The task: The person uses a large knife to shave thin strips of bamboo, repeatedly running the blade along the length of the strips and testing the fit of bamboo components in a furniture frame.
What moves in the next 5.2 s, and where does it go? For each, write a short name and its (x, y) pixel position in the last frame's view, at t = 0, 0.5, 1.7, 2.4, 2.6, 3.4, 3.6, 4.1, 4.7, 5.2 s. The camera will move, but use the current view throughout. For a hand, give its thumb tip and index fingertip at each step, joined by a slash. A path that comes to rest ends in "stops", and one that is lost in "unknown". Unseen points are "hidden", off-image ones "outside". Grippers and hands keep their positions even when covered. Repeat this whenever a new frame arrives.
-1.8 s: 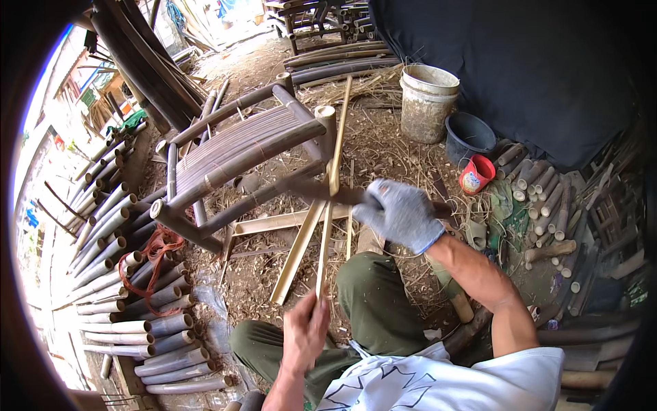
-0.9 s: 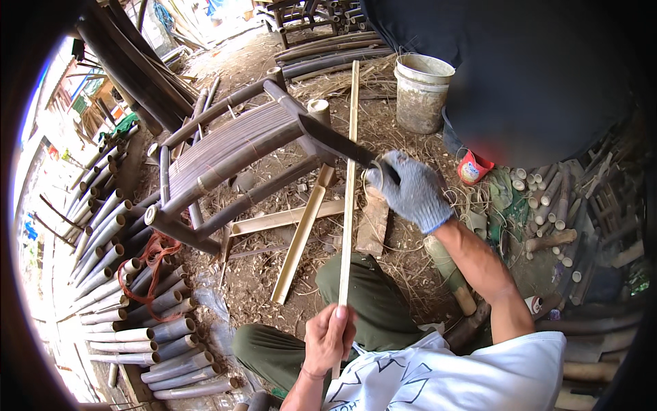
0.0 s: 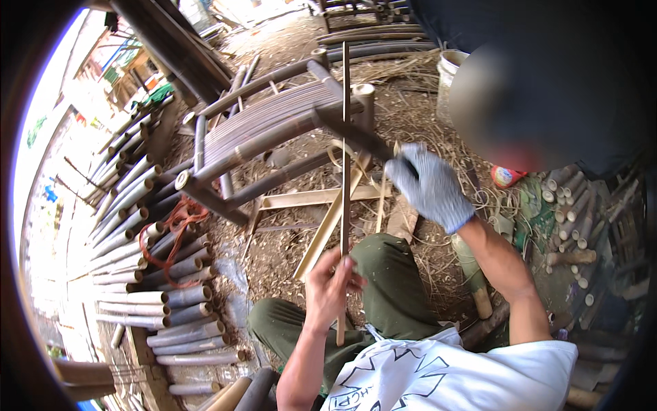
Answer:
large machete knife: (382, 152) (365, 197) (378, 162) (355, 189) (359, 169) (343, 205) (351, 182) (397, 111) (343, 215) (370, 151)
thin bamboo strip: (345, 195) (343, 203) (357, 210) (213, 237) (307, 281) (326, 221) (330, 227) (360, 251) (330, 226) (346, 240)
left hand: (352, 258)/(352, 245) (345, 256)/(344, 246) (349, 278)/(350, 259) (293, 215)/(284, 205) (340, 207)/(325, 192) (330, 271)/(326, 252) (334, 296)/(329, 275) (343, 335)/(339, 317) (329, 273)/(328, 250) (333, 321)/(336, 299)
right hand: (391, 165)/(404, 167) (366, 214)/(392, 202) (382, 178)/(400, 180) (346, 212)/(356, 229) (342, 166)/(338, 185) (345, 225)/(368, 207) (354, 201)/(380, 188) (402, 120)/(415, 134) (349, 234)/(370, 210) (380, 161)/(395, 161)

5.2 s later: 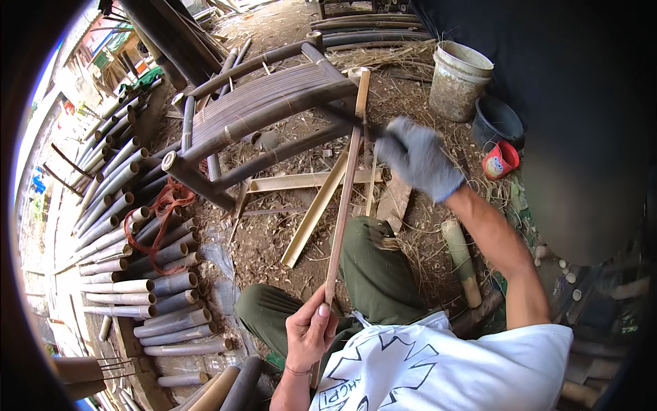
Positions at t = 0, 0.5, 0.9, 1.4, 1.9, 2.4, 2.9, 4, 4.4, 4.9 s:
large machete knife: (372, 129) (337, 227) (377, 149) (427, 86) (370, 182) (479, 133) (418, 201) (382, 155) (382, 155) hidden
thin bamboo strip: (342, 221) (331, 199) (346, 231) (340, 240) (363, 220) (411, 255) (261, 104) (253, 77) stops
left hand: (327, 306)/(330, 283) (316, 246)/(332, 223) (324, 304)/(340, 282) (316, 328)/(336, 306) (353, 291)/(360, 268) (372, 346)/(382, 328) (247, 100)/(240, 98) (260, 73)/(256, 82) (243, 76)/(244, 90) (235, 79)/(228, 93)
right hand: (382, 140)/(396, 142) (343, 247)/(360, 209) (379, 165)/(397, 152) (425, 95)/(437, 113) (378, 208)/(396, 181) (471, 110)/(465, 131) (421, 191)/(429, 183) (299, 55)/(294, 53) (276, 58)/(280, 56) (262, 69)/(279, 77)

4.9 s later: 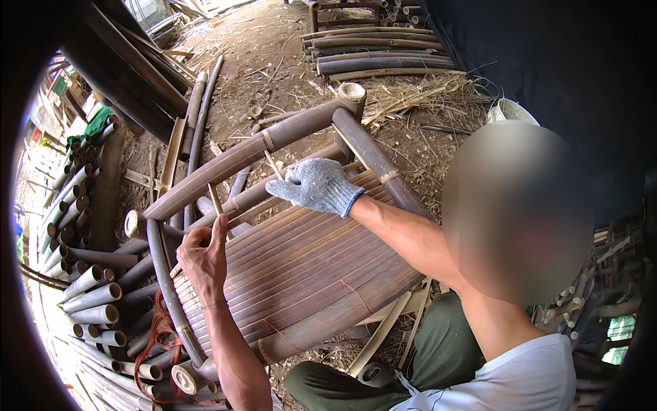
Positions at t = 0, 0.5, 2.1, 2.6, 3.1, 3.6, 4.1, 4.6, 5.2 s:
large machete knife: hidden hidden (453, 302) (455, 313) (477, 322) (436, 329) (439, 318) (451, 316) (554, 309)
thin bamboo strip: (262, 208) (271, 219) hidden hidden hidden hidden hidden hidden hidden
thin bamboo strip: (416, 324) (416, 324) (416, 324) (410, 309) (479, 356) (519, 368) (517, 361) (479, 365) (506, 303)
left hand: (222, 217)/(214, 236) (206, 224)/(176, 203) (411, 349)/(398, 342) (391, 366)/(386, 349) (482, 384)/(470, 366) outside/(491, 406) outside/(493, 408) (494, 367)/(479, 358) (489, 352)/(488, 343)
right hand: (270, 190)/(299, 192) (256, 207)/(270, 160) (457, 330)/(464, 319) (461, 331)/(468, 315) (480, 340)/(480, 339) (461, 344)/(461, 341) (454, 335)/(455, 336) (464, 328)/(462, 324) (547, 329)/(547, 315)

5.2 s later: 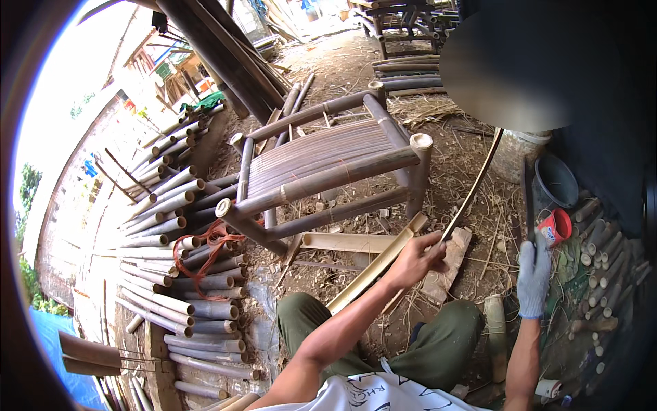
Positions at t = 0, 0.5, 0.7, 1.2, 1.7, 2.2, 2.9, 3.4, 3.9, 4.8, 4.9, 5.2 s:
large machete knife: (530, 226) (426, 261) (481, 212) (488, 218) (482, 212) (450, 246) (511, 199) (445, 256) (512, 199) (483, 196) (494, 187) (444, 250)
thin bamboo strip: (464, 206) (426, 231) (432, 267) (419, 252) (440, 262) (415, 241) (429, 293) (438, 235) (437, 283) (382, 295) (411, 292) (422, 236)
left hand: (443, 243)/(447, 244) (412, 287)/(414, 274) (396, 326)/(399, 317) (386, 312)/(396, 301) (402, 318)/(410, 301) (385, 292)/(401, 275) (355, 357)/(376, 347) (415, 284)/(424, 267) (384, 344)/(395, 328) (427, 252)/(441, 229) (419, 279)/(436, 265) (410, 276)/(415, 262)
right hand: (523, 245)/(523, 234) (432, 270)/(454, 265) (476, 229)/(490, 235) (493, 236)/(501, 246) (480, 232)/(492, 239) (457, 265)/(474, 259) (515, 213)/(519, 228) (442, 273)/(465, 268) (512, 215)/(518, 226) (466, 192)/(464, 207) (477, 187)/(473, 201) (445, 262)/(464, 256)

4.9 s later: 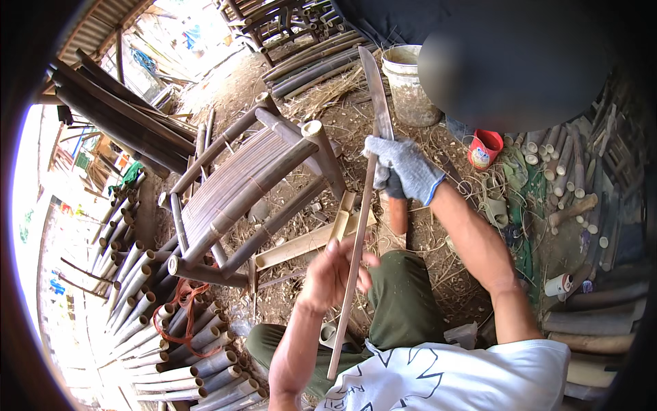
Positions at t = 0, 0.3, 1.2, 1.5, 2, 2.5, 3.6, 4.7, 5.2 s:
large machete knife: (385, 134) (363, 211) (440, 101) (358, 240) (379, 202) (436, 118) (405, 156) (407, 203) (417, 219)
thin bamboo strip: (355, 262) (338, 207) (358, 248) (348, 210) (361, 233) (348, 238) (369, 258) (384, 258) (181, 222)
left hand: (347, 246)/(361, 227) (341, 247)/(343, 233) (345, 320)/(346, 305) (342, 254)/(348, 238) (349, 295)/(353, 275) (336, 304)/(349, 286) (345, 317)/(365, 300) (362, 324)/(371, 304) (210, 227)/(208, 225)
right hand: (367, 141)/(371, 155) (367, 220)/(386, 208) (436, 116)/(445, 136) (368, 247)/(390, 226) (396, 190)/(410, 186) (432, 136)/(437, 153) (412, 174)/(431, 169) (416, 191)/(431, 191) (429, 230)/(435, 218)

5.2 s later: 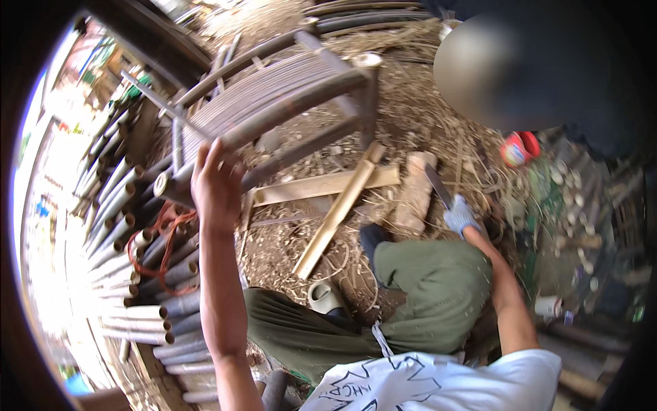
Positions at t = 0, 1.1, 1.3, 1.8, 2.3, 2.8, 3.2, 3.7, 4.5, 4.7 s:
large machete knife: (445, 195) (377, 143) (377, 143) (377, 143) (377, 143) (377, 143) (377, 143) (432, 197) (486, 168) (483, 155)
thin bamboo strip: (190, 125) (239, 79) (240, 74) (239, 79) (242, 79) (248, 86) hidden hidden hidden hidden
wide split bamboo piece: (338, 211) (338, 211) (338, 211) (338, 211) (338, 211) (338, 211) (338, 211) (357, 178) (350, 138) (352, 140)
left hand: (225, 140)/(223, 138) (237, 83)/(235, 93) (242, 88)/(233, 88) (228, 91)/(222, 89) (217, 84)/(206, 80) (233, 105)/(228, 101) (214, 85)/(205, 82) (348, 206)/(346, 197) (335, 127)/(317, 113) (339, 119)/(331, 113)
right hand: (452, 210)/(460, 200) (271, 55)/(271, 53) (257, 58)/(275, 54) (252, 68)/(275, 75) (245, 62)/(255, 50) (273, 77)/(291, 69) (435, 145)/(444, 134) (444, 230)/(451, 224) (476, 202)/(481, 176) (473, 184)/(468, 174)

